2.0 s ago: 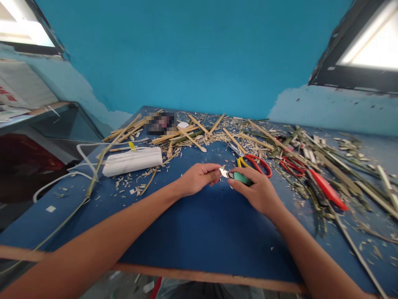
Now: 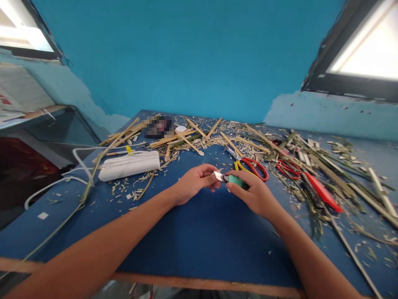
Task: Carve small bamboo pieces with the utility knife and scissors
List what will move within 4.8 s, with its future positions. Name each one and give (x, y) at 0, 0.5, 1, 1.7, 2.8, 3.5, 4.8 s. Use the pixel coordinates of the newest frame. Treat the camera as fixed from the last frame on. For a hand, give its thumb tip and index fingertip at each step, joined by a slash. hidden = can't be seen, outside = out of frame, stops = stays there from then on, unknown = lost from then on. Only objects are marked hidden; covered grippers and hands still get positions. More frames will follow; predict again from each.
left hand: (221, 178)/(220, 174) (218, 171)/(218, 174) (220, 175)/(218, 184) (221, 178)/(217, 187) (220, 176)/(218, 188) (221, 174)/(220, 181) (221, 174)/(222, 177)

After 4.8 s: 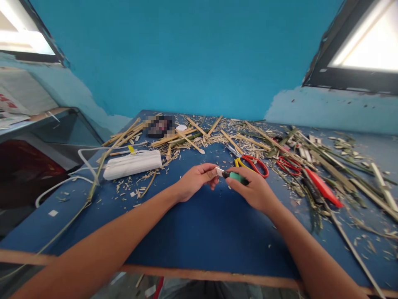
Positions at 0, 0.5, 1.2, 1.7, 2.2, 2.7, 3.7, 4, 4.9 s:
green and black utility knife: (239, 179) (240, 178) (244, 174) (235, 179) (238, 173) (239, 193) stops
scissors with red and yellow handles: (246, 161) (246, 161) (246, 161) (246, 161) (246, 161) (244, 163) (255, 158) (231, 178) (233, 185)
small bamboo piece: (217, 170) (227, 194) (219, 176) (223, 184) (218, 174) (211, 165) (203, 159) (206, 160) (212, 170)
left hand: (220, 172)/(221, 175) (226, 192)/(221, 198) (223, 180)/(222, 177) (228, 194)/(224, 183) (221, 178)/(220, 175) (213, 171)/(212, 168) (205, 159)/(205, 160) (208, 161)/(208, 161) (214, 172)/(216, 169)
right hand: (228, 180)/(225, 172) (228, 178)/(226, 171) (234, 175)/(238, 165) (225, 182)/(228, 173) (232, 176)/(234, 163) (245, 169)/(249, 161) (247, 162)/(257, 153) (224, 192)/(240, 168) (227, 197)/(238, 176)

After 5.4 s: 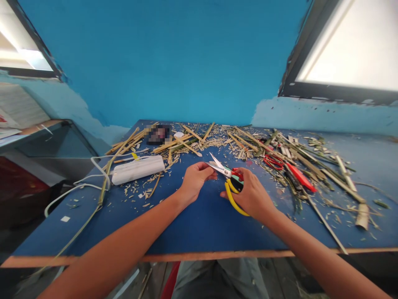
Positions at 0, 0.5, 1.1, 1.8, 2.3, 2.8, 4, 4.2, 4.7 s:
scissors with red and yellow handles: (231, 178) (233, 180) (239, 174) (234, 180) (234, 180) (236, 179) (239, 173) (239, 173) (238, 181)
small bamboo piece: (213, 168) (216, 170) (215, 167) (215, 169) (217, 171) (217, 169) (226, 176) (227, 177) (217, 168)
left hand: (215, 170)/(216, 168) (218, 171)/(216, 170) (218, 170)/(215, 169) (217, 172)/(217, 171) (219, 173)/(219, 173) (220, 172)/(218, 171) (228, 183)/(224, 180) (228, 182)/(226, 178) (220, 171)/(216, 170)
right hand: (228, 190)/(235, 172) (232, 189)/(237, 174) (233, 183)/(242, 170) (231, 190)/(238, 175) (230, 189)/(238, 173) (233, 186)/(240, 175) (230, 178)/(239, 171) (230, 178)/(239, 172) (230, 192)/(242, 175)

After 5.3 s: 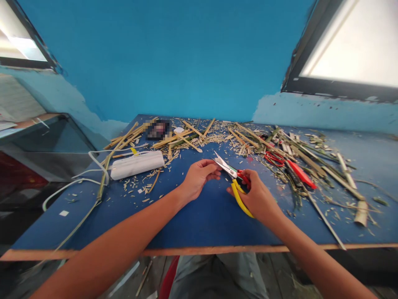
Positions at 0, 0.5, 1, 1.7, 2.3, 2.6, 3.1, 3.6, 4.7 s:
scissors with red and yellow handles: (237, 178) (236, 177) (238, 178) (237, 179) (250, 175) (242, 178) stops
right hand: (230, 189)/(240, 174) (229, 188)/(239, 173) (236, 189)/(240, 177) (235, 190)/(240, 176) (241, 181)/(249, 170) (235, 189)/(243, 174) stops

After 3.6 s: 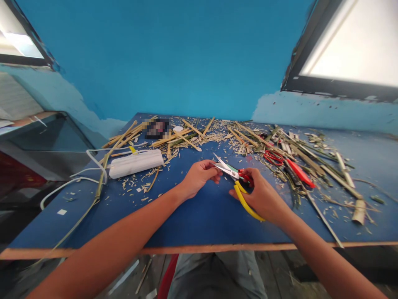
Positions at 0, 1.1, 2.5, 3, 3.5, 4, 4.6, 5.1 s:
scissors with red and yellow handles: (239, 179) (239, 178) (238, 179) (239, 175) (252, 161) (248, 161) (230, 169) (229, 169)
small bamboo piece: (220, 169) (219, 169) (218, 168) (220, 170) (213, 166) (209, 159) (214, 165) (215, 166)
left hand: (220, 172)/(221, 169) (219, 171)/(220, 167) (218, 172)/(218, 171) (221, 172)/(219, 172) (214, 169)/(211, 167) (212, 162)/(209, 162) (215, 166)/(213, 162) (215, 167)/(213, 164)
right hand: (235, 191)/(242, 174) (234, 189)/(243, 172) (236, 189)/(242, 176) (237, 182)/(245, 171) (246, 166)/(255, 159) (240, 167)/(246, 155) (226, 180)/(231, 163) (225, 181)/(231, 163)

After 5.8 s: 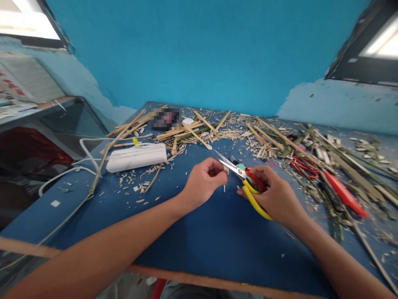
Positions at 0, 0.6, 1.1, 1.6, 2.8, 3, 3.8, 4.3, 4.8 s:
left hand: (226, 175)/(224, 173) (230, 170)/(222, 166) (231, 172)/(227, 167) (233, 174)/(227, 172) (234, 176)/(229, 173) (234, 175)/(229, 171) (234, 175)/(230, 172) (234, 176)/(231, 173) (233, 173)/(227, 172)

